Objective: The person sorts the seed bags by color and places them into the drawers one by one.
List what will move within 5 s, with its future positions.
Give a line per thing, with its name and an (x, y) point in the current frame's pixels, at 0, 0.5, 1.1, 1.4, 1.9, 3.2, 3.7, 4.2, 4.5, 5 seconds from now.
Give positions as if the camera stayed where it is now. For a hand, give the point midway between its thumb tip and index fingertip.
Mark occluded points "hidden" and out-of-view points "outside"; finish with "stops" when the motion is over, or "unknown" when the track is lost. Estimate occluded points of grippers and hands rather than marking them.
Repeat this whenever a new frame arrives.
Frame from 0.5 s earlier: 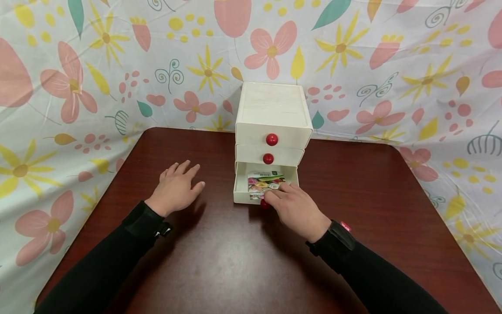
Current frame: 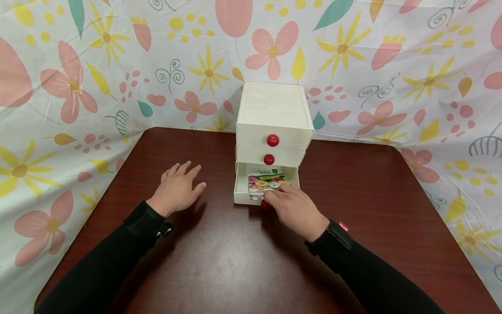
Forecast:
right hand: (279, 202) (281, 201) (280, 202) (280, 205) (280, 206) (281, 220) (278, 222) (276, 217) (275, 214) (273, 210)

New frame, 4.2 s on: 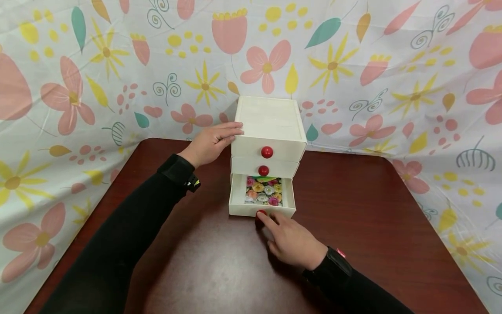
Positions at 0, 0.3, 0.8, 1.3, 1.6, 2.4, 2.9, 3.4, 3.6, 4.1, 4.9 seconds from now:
white drawer with red knob: (262, 199) (262, 199) (262, 198) (262, 194) (262, 194) (262, 190) (262, 187) (262, 184) stops
right hand: (271, 227) (269, 224) (267, 220) (267, 214) (266, 213) (267, 206) (267, 201) (267, 196) (266, 195) stops

